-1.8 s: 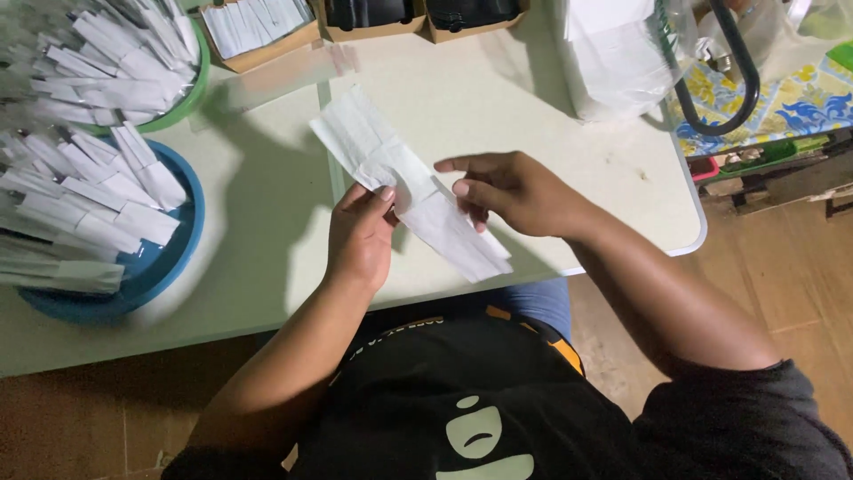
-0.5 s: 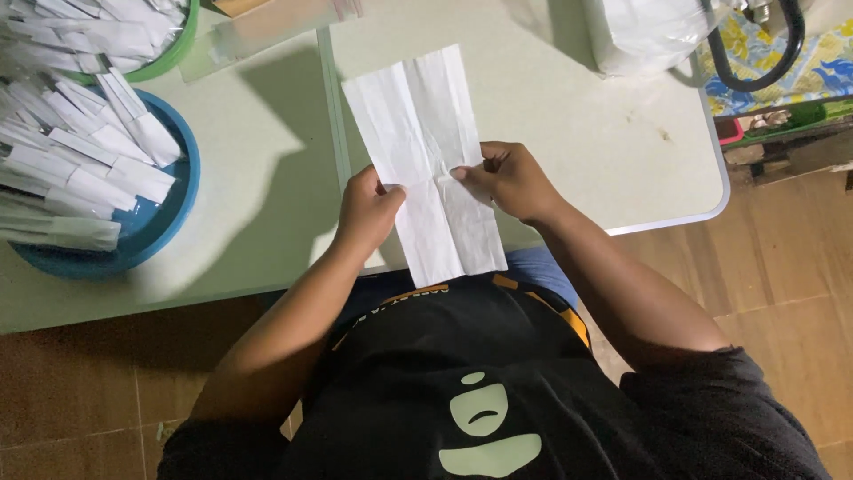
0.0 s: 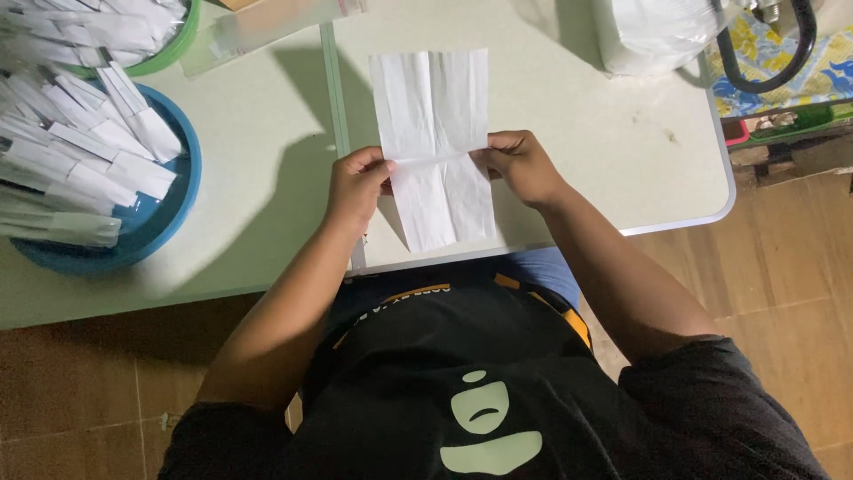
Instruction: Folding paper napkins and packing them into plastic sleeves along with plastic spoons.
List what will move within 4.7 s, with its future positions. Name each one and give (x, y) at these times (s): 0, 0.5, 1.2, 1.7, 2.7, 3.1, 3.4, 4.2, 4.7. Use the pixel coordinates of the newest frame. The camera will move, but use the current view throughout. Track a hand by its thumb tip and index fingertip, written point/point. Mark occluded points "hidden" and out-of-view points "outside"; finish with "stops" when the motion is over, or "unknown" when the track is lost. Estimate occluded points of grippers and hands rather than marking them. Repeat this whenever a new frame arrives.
white paper napkin: (435, 155) (437, 180) (437, 170) (435, 166) (437, 178) (437, 177) stops
left hand: (392, 163)/(396, 160) (399, 145)/(403, 146) (394, 166)/(407, 155) (411, 211)/(408, 181) (404, 165)/(398, 155) (404, 164)/(399, 136) (404, 158)/(400, 128) (398, 159)/(403, 144) (399, 162)/(402, 145)
right hand: (477, 154)/(466, 153) (466, 147)/(462, 149) (475, 175)/(464, 148) (472, 183)/(474, 179) (473, 159)/(475, 155) (468, 146)/(469, 141) (471, 140)/(469, 134) (465, 132)/(467, 129) (452, 177)/(449, 134)

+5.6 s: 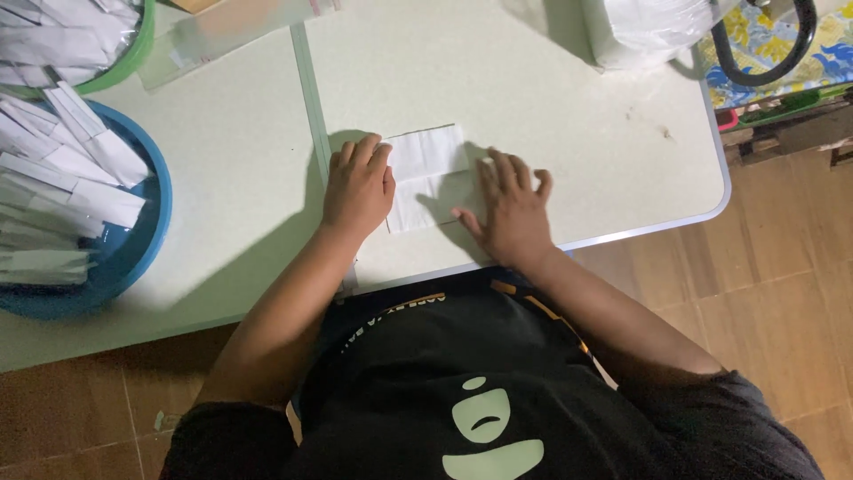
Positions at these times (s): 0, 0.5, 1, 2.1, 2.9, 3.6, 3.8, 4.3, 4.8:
white paper napkin: (426, 177) (423, 188) (425, 228) (431, 165) (436, 166) stops
left hand: (385, 171)/(385, 152) (378, 164)/(376, 144) (415, 188)/(413, 167) (393, 209)/(401, 207) (398, 208)/(394, 210) (401, 202)/(391, 206) stops
right hand: (452, 215)/(477, 166) (439, 225)/(442, 184) (450, 212)/(447, 182) (442, 205)/(441, 204) (446, 209)/(444, 200) (460, 204)/(464, 195) (479, 201)/(482, 193) (482, 203)/(488, 196) (479, 211)/(471, 186)

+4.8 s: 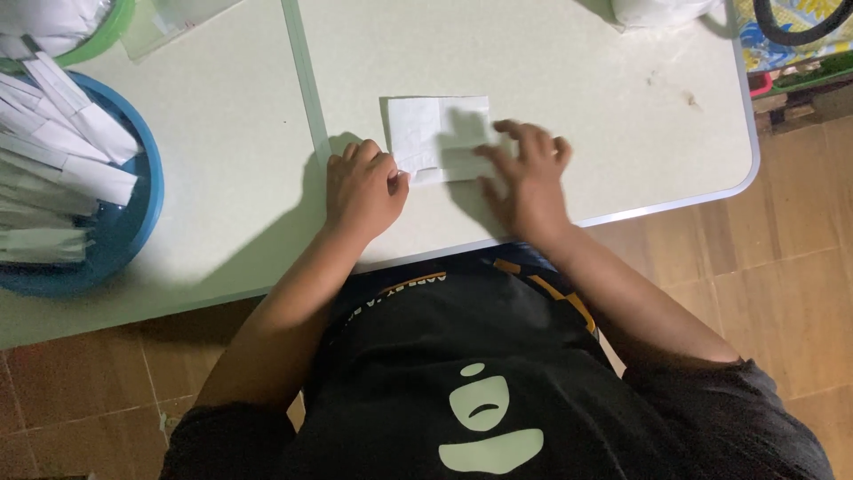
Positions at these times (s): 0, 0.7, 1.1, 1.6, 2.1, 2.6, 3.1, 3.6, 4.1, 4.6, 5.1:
white paper napkin: (440, 139) (438, 137) (439, 139) (430, 146) (434, 145) (431, 156) stops
left hand: (401, 174)/(388, 186) (401, 176)/(387, 187) (380, 159)/(370, 150) (425, 180)/(414, 149) (424, 178)/(411, 145) (390, 129)/(393, 126) (387, 135)/(386, 142) (384, 146)/(383, 152) (381, 148)/(383, 151) (389, 139)/(391, 136) (388, 127)/(386, 135)
right hand: (483, 186)/(474, 159) (474, 218)/(487, 164) (438, 229)/(437, 180) (442, 124)/(436, 94) (433, 118)/(423, 99) (430, 123)/(421, 113) (435, 123)/(436, 124) (448, 132)/(443, 135) (469, 138)/(464, 133) (446, 139)/(434, 118) (433, 114)/(440, 124)

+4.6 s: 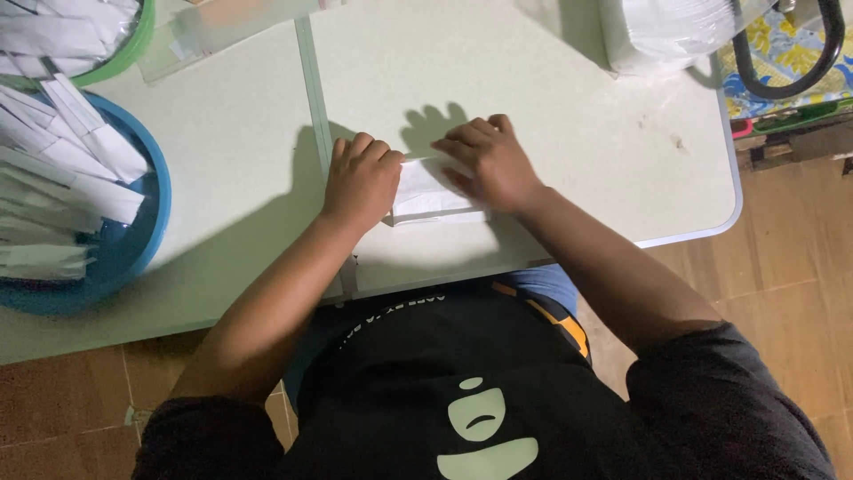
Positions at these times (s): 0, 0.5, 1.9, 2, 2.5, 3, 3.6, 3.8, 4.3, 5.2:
left hand: (394, 167)/(396, 165) (394, 156)/(392, 163) (388, 170)/(387, 180) (388, 170)/(388, 181) (386, 172)/(389, 179) (399, 181)/(396, 167) (407, 231)/(397, 166) (403, 222)/(396, 167) (405, 212)/(396, 167) (406, 211)/(400, 170)
right hand: (450, 170)/(439, 149) (438, 146)/(444, 156) (485, 157)/(487, 153) (487, 155)/(488, 151) (443, 166)/(439, 163) (444, 167)/(443, 165) (441, 223)/(442, 161) (442, 211)/(442, 160) (451, 205)/(452, 160) (430, 162)/(425, 151)

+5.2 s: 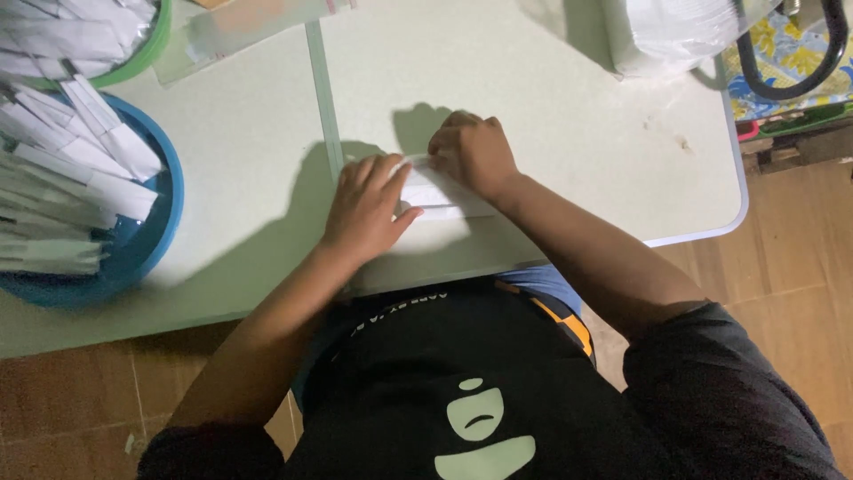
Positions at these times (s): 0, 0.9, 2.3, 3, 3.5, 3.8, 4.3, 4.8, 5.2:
white paper napkin: (444, 189) (440, 191) (419, 206) (423, 188) (433, 189) (437, 181) (441, 176) (437, 170) (437, 167)
left hand: (415, 210)/(410, 170) (426, 220)/(429, 198) (408, 216)/(407, 208) (402, 173)/(398, 183) (405, 175)/(403, 181) (401, 170)/(396, 174) (409, 176)/(408, 168) (411, 165)/(410, 160) (404, 162)/(403, 155)
right hand: (439, 163)/(434, 152) (429, 161)/(428, 151) (428, 209)/(425, 199) (434, 184)/(431, 165) (437, 178)/(441, 164) (451, 173)/(439, 144) (440, 210)/(441, 205) (434, 210)/(440, 203) (430, 221)/(433, 200)

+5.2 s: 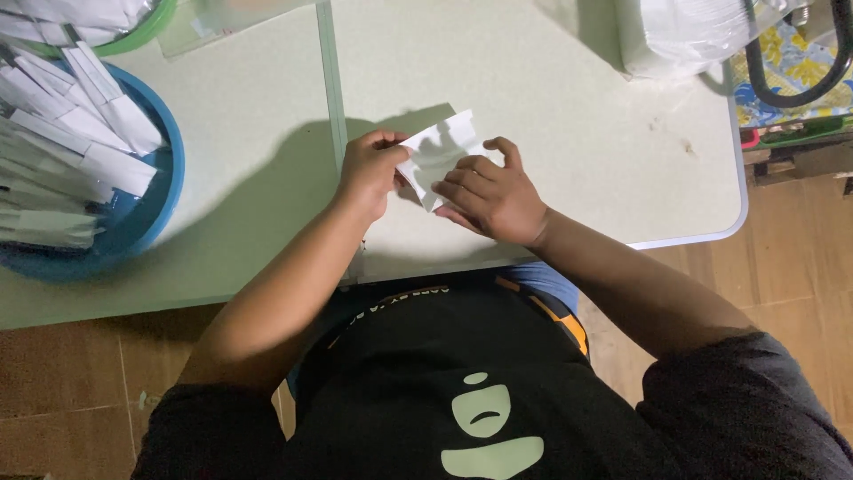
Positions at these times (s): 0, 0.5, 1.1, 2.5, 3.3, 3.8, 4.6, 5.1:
white paper napkin: (444, 156) (452, 147) (460, 170) (479, 201) (469, 211) (475, 204) (471, 225) (469, 216)
left hand: (410, 150)/(409, 142) (418, 148)/(415, 141) (436, 168)/(446, 145) (454, 223)/(459, 208) (449, 219)/(450, 224) (465, 227)/(460, 215) (460, 208)/(462, 202) (455, 195)/(455, 190)
right hand: (435, 209)/(438, 187) (455, 182)/(460, 184) (473, 179)/(475, 178) (498, 202)/(498, 201) (483, 218)/(482, 210) (485, 219)/(491, 208) (488, 214)/(485, 203) (481, 220)/(481, 215)

